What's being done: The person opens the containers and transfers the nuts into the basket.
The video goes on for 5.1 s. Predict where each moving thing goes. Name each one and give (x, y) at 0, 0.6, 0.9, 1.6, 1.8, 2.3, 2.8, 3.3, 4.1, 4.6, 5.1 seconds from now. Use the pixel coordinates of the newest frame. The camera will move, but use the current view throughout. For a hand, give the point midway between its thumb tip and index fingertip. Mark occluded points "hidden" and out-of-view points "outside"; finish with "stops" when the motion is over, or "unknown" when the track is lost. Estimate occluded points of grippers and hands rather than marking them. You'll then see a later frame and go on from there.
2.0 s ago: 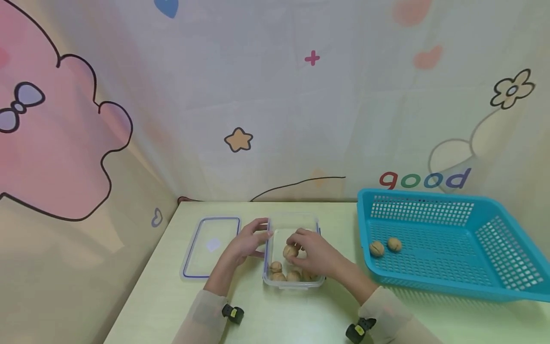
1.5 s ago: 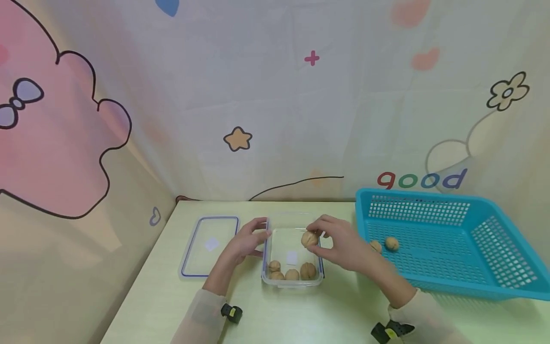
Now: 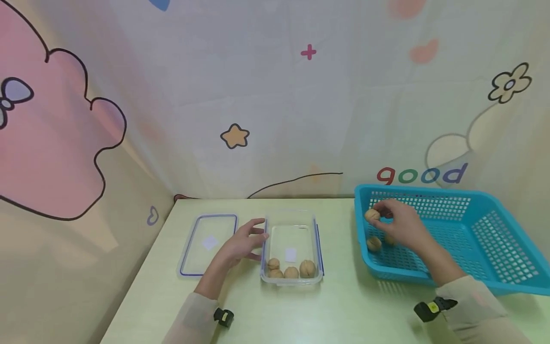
walnut: (372, 216) (372, 218) (372, 218) (374, 230) stops
right hand: (367, 212) (368, 214) (367, 215) (366, 208) (358, 207) (319, 219) (285, 239) (274, 247) (275, 253) stops

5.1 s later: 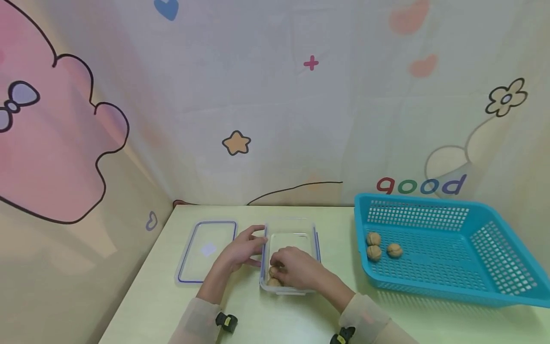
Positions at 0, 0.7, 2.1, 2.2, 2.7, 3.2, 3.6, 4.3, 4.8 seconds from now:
small walnut: (273, 271) (272, 264) (357, 230) (361, 229) (383, 230) (384, 235) (383, 234) (384, 234) (384, 241)
right hand: (276, 264) (275, 261) (352, 227) (356, 227) (376, 227) (377, 231) (376, 231) (378, 229) (364, 222)

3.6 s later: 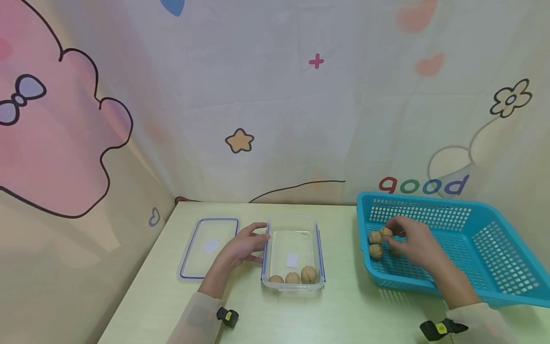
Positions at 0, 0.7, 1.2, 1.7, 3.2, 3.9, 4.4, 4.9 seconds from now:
small walnut: (386, 233) (387, 233) (386, 239) (386, 247) stops
walnut: (276, 280) (276, 280) (276, 280) (276, 280) (276, 280) (278, 276) (275, 273) (275, 268)
right hand: (379, 230) (381, 228) (367, 221) (312, 234) (275, 266) (276, 269) (278, 266) (278, 262)

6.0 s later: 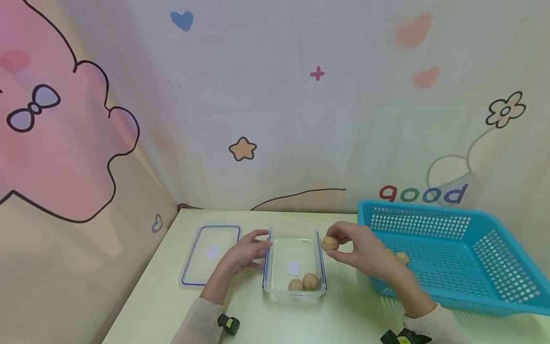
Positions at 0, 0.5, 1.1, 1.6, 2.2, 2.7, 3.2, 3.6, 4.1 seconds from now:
walnut: (330, 244) (362, 233) (378, 232) (377, 239) (375, 244) stops
right hand: (326, 241) (356, 229) (373, 228) (373, 233) (372, 231) (337, 231) (297, 255) (292, 270) (295, 275)

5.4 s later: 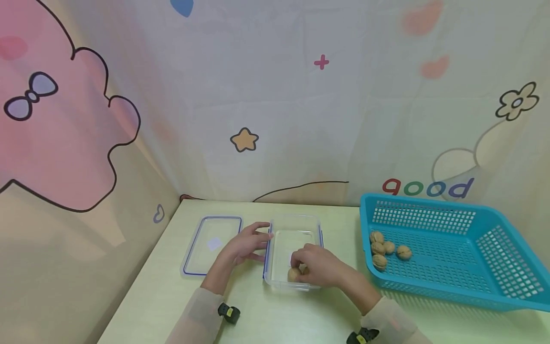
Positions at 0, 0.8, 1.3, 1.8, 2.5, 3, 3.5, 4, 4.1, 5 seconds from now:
pale walnut: (294, 274) (293, 270) (299, 256) (330, 236) (377, 226) (392, 224) (391, 230) (391, 233) stops
right hand: (297, 267) (293, 263) (298, 252) (328, 233) (372, 222) (388, 219) (385, 224) (385, 228) stops

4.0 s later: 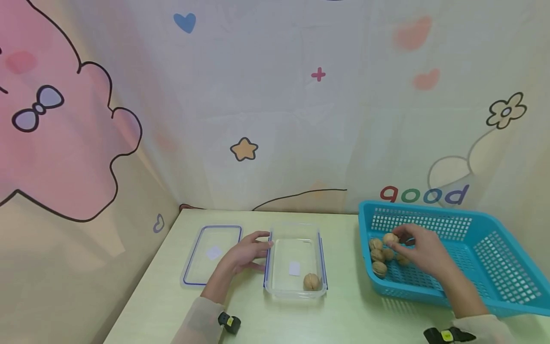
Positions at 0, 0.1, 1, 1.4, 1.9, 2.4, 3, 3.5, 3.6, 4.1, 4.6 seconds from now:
pale walnut: (390, 240) (391, 240) (392, 242) (401, 275) stops
large walnut: (311, 282) (311, 282) (311, 282) (311, 282) (311, 282) (311, 282) (309, 282) (309, 281) (308, 281) (302, 270) (316, 254)
right hand: (384, 235) (384, 235) (386, 238) (385, 234) (348, 235) (305, 254) (308, 271) (310, 273) (310, 272) (299, 264) (312, 248)

